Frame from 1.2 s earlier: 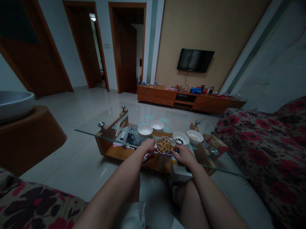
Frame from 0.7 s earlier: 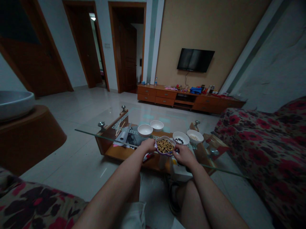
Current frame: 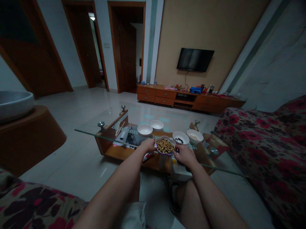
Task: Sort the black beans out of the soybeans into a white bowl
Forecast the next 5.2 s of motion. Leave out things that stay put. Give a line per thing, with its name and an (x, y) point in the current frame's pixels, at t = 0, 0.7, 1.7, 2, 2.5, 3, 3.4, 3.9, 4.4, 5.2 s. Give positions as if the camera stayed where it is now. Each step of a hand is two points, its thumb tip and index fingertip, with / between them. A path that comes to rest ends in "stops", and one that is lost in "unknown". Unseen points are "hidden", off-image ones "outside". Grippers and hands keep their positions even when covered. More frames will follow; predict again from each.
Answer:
small purple-handled spoon: (174, 150) (173, 150) (172, 149) (172, 148) (172, 147) (182, 140) (186, 140) (179, 144) (177, 147) (176, 147)
right hand: (175, 151)/(174, 152) (173, 150)/(173, 151) (172, 150)/(171, 150) (171, 149)/(171, 150) (171, 148)/(171, 149) (184, 141)/(184, 142) (187, 141)/(187, 141) (180, 144)/(180, 145) (177, 148)/(177, 148) (177, 149)/(176, 149)

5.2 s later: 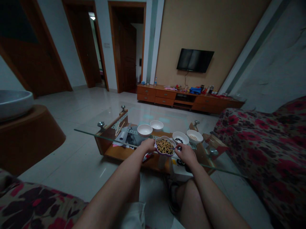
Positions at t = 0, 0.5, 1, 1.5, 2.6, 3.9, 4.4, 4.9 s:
small purple-handled spoon: (175, 148) (175, 148) (175, 149) (175, 149) (187, 141) (172, 144) (169, 143) (169, 143)
right hand: (176, 149)/(176, 149) (175, 149)/(175, 150) (174, 151)/(174, 151) (175, 150)/(174, 151) (188, 141)/(188, 142) (173, 145)/(173, 145) stops

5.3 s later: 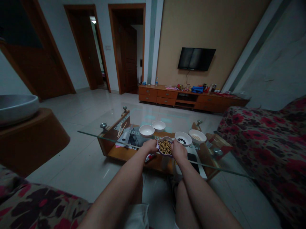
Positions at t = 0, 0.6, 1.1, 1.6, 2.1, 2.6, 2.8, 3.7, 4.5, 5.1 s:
small purple-handled spoon: (172, 144) (174, 141) (174, 140) (180, 139) (188, 141) (185, 140) (183, 140) (168, 146) stops
right hand: (173, 144)/(173, 145) (173, 141)/(171, 142) (173, 139)/(171, 141) (180, 139)/(178, 139) (190, 143)/(189, 142) (187, 142)/(186, 141) (184, 141)/(183, 141) (167, 147)/(166, 146) stops

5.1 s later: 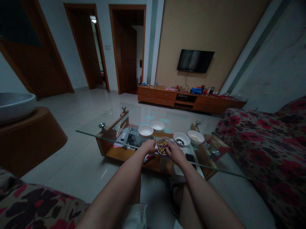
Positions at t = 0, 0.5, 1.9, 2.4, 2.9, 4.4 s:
small purple-handled spoon: (166, 146) (166, 147) (182, 141) (184, 141) (184, 141) (173, 143)
right hand: (167, 148)/(165, 147) (166, 148)/(165, 148) (184, 143)/(183, 143) (186, 143)/(186, 143) (186, 143)/(186, 143) (174, 145)/(174, 144)

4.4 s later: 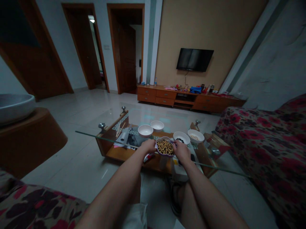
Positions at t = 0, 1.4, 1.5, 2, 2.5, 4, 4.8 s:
small purple-handled spoon: (173, 142) (171, 142) (171, 142) (171, 142) (180, 139) (172, 141) (167, 143)
right hand: (174, 144)/(174, 144) (172, 144)/(171, 145) (172, 144)/(172, 145) (173, 143)/(172, 143) (182, 141)/(181, 140) (173, 143)/(173, 142) (169, 144)/(168, 144)

